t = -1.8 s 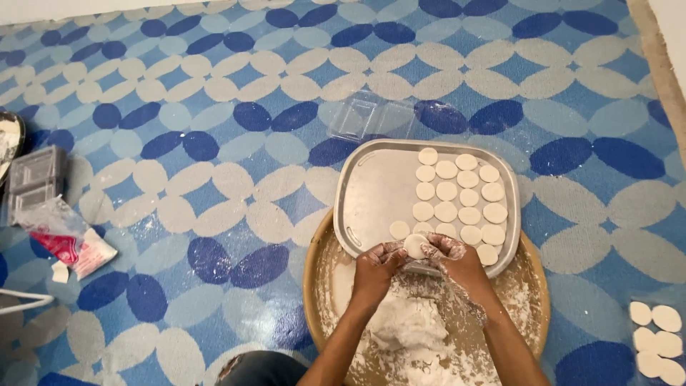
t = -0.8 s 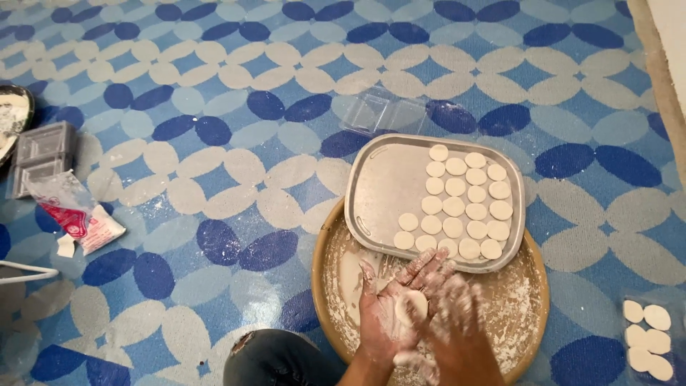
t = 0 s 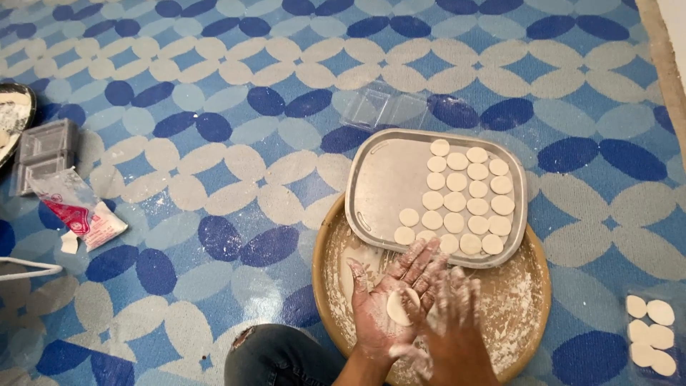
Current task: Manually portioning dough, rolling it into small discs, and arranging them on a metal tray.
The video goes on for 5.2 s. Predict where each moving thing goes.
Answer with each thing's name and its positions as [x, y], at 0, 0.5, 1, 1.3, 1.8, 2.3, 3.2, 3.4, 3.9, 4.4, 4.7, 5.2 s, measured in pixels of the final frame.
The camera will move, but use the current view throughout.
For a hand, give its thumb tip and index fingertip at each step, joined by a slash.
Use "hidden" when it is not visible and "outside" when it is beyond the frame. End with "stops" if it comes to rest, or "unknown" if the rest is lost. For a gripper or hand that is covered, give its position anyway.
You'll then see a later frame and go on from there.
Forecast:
flattened white dough disc: [402, 306] [387, 317] [392, 330] [394, 328] [408, 295] [405, 303] [421, 233] [414, 213] [409, 199] [409, 204] [426, 201] [426, 201]
left hand: [349, 261]/[421, 241] [346, 257]/[408, 235] [352, 261]/[408, 238] [350, 260]/[407, 235] [358, 264]/[417, 241] [357, 260]/[425, 244] [411, 224]/[414, 216] [404, 208]/[404, 199] [396, 198]/[401, 190] [399, 210]/[404, 197] [408, 220]/[407, 202] [443, 296]/[443, 274]
right hand: [400, 349]/[400, 296] [404, 347]/[405, 311] [418, 342]/[398, 314] [412, 348]/[388, 326] [409, 344]/[408, 294] [399, 344]/[417, 307] [430, 240]/[431, 227] [430, 218]/[424, 207] [433, 205]/[426, 196] [456, 233]/[455, 216] [473, 295]/[471, 276] [501, 344]/[495, 320]

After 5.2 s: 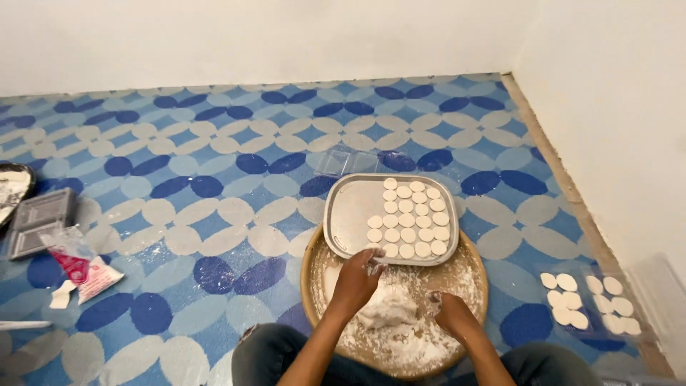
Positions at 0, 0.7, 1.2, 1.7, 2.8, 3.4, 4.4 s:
large lump of white dough: [387, 305] [387, 305] [383, 308] [389, 301] [395, 304] [397, 302] [376, 293]
left hand: [382, 270]/[381, 256] [401, 288]/[392, 267] [360, 301]/[357, 274] [367, 300]/[364, 284] [379, 308]/[382, 293] [381, 311]/[385, 288] [415, 309]/[424, 294]
right hand: [440, 317]/[435, 303] [475, 283]/[451, 267] [418, 339]/[418, 301] [411, 333]/[415, 305] [412, 326]/[413, 303] [414, 315]/[418, 307] [439, 325]/[445, 309]

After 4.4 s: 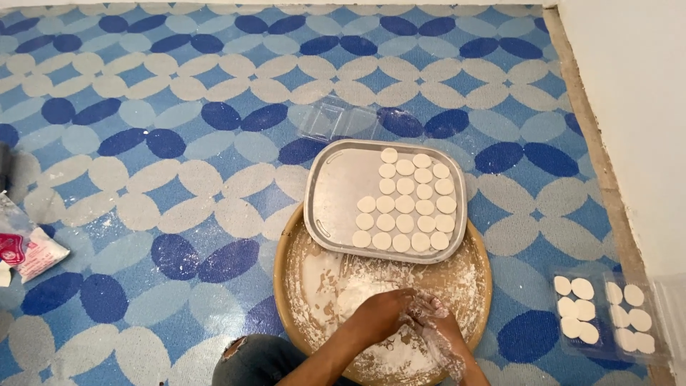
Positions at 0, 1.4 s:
left hand: [404, 319]/[416, 303] [406, 323]/[399, 319]
right hand: [424, 317]/[432, 299] [413, 326]/[421, 309]

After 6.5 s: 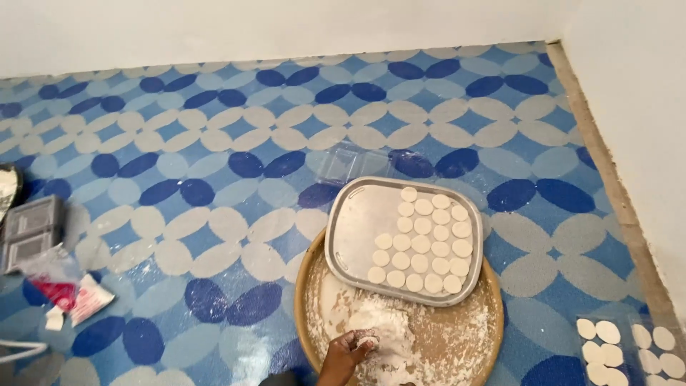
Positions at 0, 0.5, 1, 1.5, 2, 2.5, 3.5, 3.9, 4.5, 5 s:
small piece of white dough: [368, 342] [381, 351] [396, 353] [406, 356] [413, 357] [422, 355] [402, 345] [407, 346] [412, 349] [399, 346]
left hand: [369, 346]/[372, 338] [385, 354]/[388, 342] [390, 352]/[394, 339] [404, 356]/[400, 355] [407, 362]/[406, 359] [410, 357]/[413, 353] [398, 346]/[400, 346] [402, 348]/[404, 338] [405, 351]/[405, 350] [399, 342]/[400, 340]

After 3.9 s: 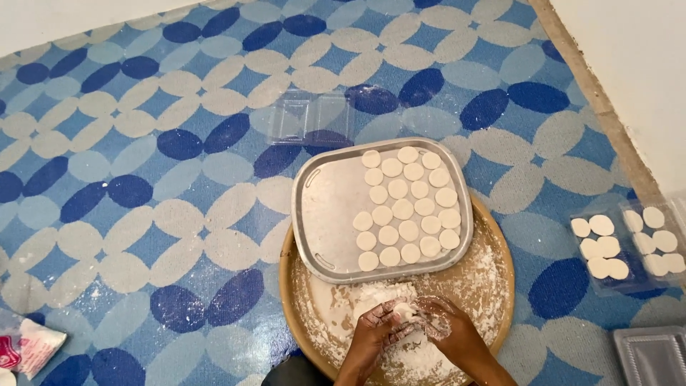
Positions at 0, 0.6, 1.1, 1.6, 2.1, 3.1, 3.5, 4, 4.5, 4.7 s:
small piece of white dough: [405, 313] [410, 315] [397, 320] [383, 311] [395, 322] [407, 338] [395, 324] [400, 329] [397, 336] [401, 338]
left hand: [401, 322]/[400, 308] [404, 323]/[403, 318] [396, 318]/[396, 311] [391, 325]/[387, 309] [401, 331]/[396, 311] [403, 341]/[402, 305] [400, 331]/[391, 299] stops
right hand: [429, 340]/[422, 310] [428, 334]/[425, 310] [440, 328]/[446, 306] [439, 326]/[439, 314] [427, 344]/[403, 312] [418, 353]/[416, 343] [408, 344]/[406, 317] [419, 353]/[406, 322] [405, 351]/[394, 322] [413, 348]/[402, 329]

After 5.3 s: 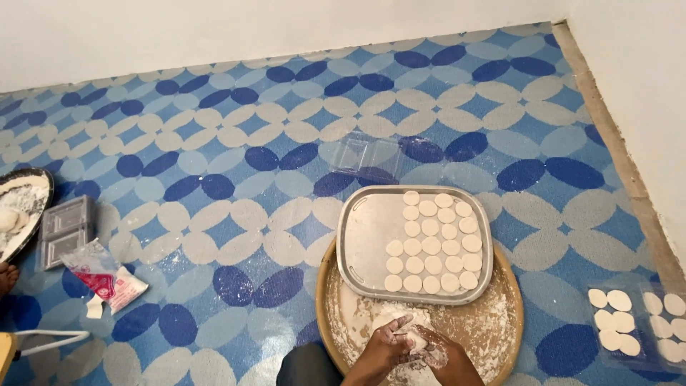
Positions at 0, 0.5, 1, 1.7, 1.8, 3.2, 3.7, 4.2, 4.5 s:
small piece of white dough: [415, 341] [429, 337] [423, 342] [420, 345] [418, 341] [417, 352] [424, 344] [409, 331] [410, 336]
left hand: [409, 341]/[411, 320] [406, 333]/[413, 331] [409, 330]/[419, 333] [420, 344]/[422, 334] [426, 354]/[428, 336] [412, 343]/[412, 333] [408, 340]/[418, 337] [414, 337]/[416, 335] [415, 345]/[417, 343]
right hand: [425, 359]/[419, 333] [434, 359]/[443, 331] [431, 361]/[435, 331] [432, 364]/[439, 348] [427, 357]/[432, 334] [421, 367]/[412, 332] [430, 364]/[439, 340] [428, 381]/[423, 340] [422, 369]/[421, 340]

